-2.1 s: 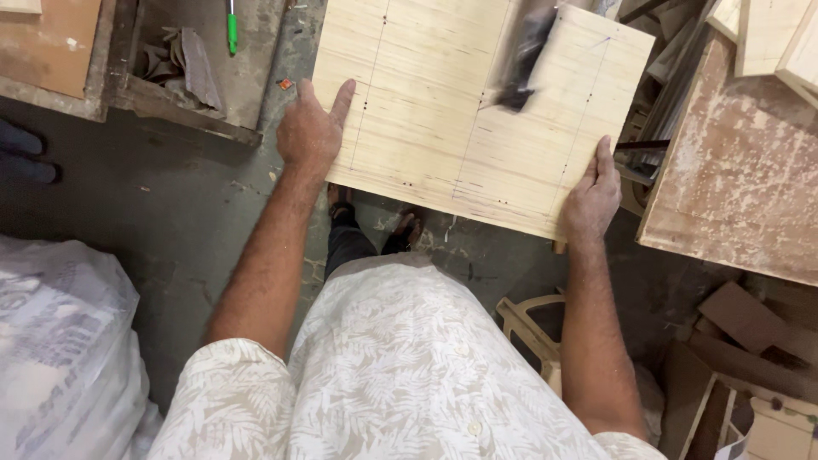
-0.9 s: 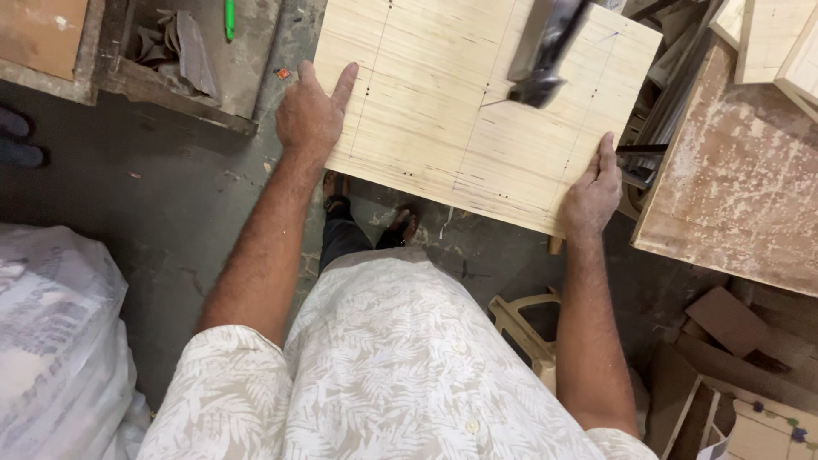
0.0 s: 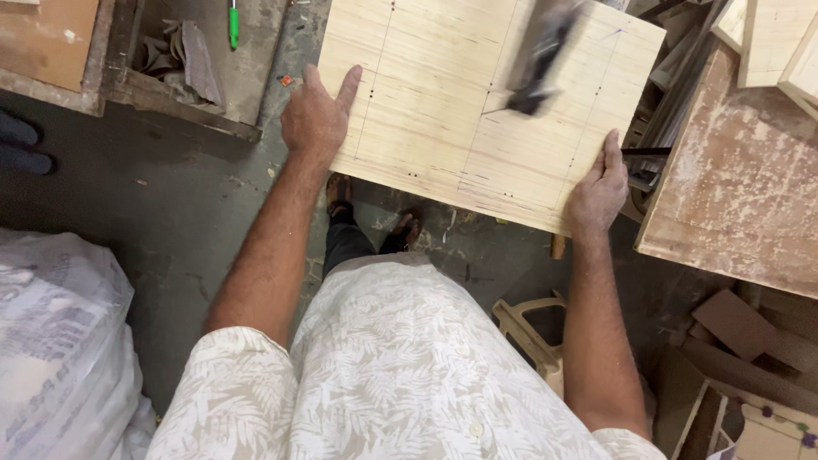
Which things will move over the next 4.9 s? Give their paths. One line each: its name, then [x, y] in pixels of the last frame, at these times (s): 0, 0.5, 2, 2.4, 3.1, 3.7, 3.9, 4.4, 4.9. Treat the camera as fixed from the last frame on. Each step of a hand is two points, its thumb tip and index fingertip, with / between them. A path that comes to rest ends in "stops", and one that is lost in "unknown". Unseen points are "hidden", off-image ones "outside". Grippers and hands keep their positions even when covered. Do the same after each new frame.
light plywood board with pencil markings: [487, 77] [488, 78] [494, 70] [494, 69] [499, 71] [498, 65] [498, 63] [500, 61] [505, 65]
left hand: [360, 73]/[318, 81] [361, 73]/[320, 79] [362, 64]/[319, 63] [362, 63]/[319, 62] [368, 59]/[319, 39] [366, 60]/[317, 46] [366, 57]/[319, 46] [368, 56]/[320, 45] [375, 55]/[330, 55]
right hand: [601, 153]/[612, 133] [603, 151]/[616, 130] [613, 143]/[624, 122] [614, 138]/[627, 116] [616, 142]/[628, 123] [621, 127]/[634, 108] [622, 125]/[632, 104] [621, 127]/[633, 108] [623, 131]/[635, 111]

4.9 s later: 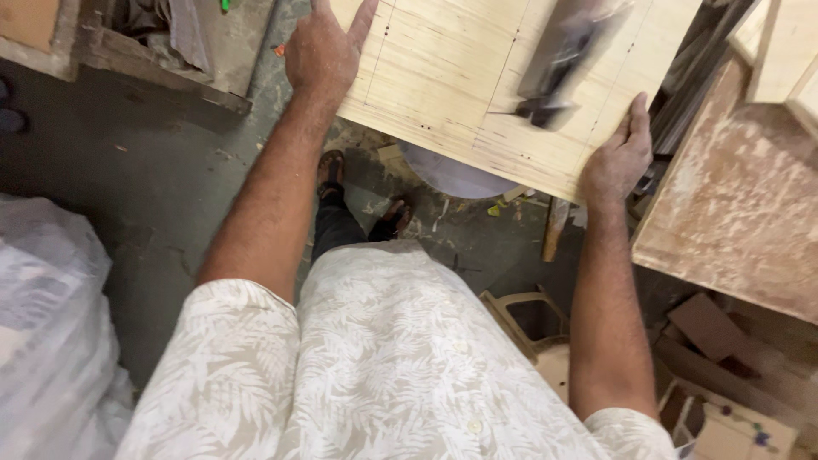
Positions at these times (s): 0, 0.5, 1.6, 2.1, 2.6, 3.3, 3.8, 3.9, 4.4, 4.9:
light plywood board with pencil markings: [513, 31] [507, 29] [511, 18] [514, 16] [514, 21] [516, 19] [515, 16] [514, 14] outside outside
left hand: [373, 7]/[322, 3] [368, 6]/[330, 14] [363, 7]/[335, 19] [361, 7]/[338, 17] [367, 8]/[340, 15] [360, 5]/[340, 16] outside/[330, 3] outside outside [348, 19]/[314, 32]
right hand: [626, 112]/[639, 92] [618, 121]/[627, 103] [633, 101]/[645, 81] [636, 97]/[648, 77] [625, 113]/[640, 94] [637, 100]/[646, 81] [611, 101]/[642, 85] [575, 104]/[616, 84] [514, 89]/[565, 49] [511, 59]/[572, 22]

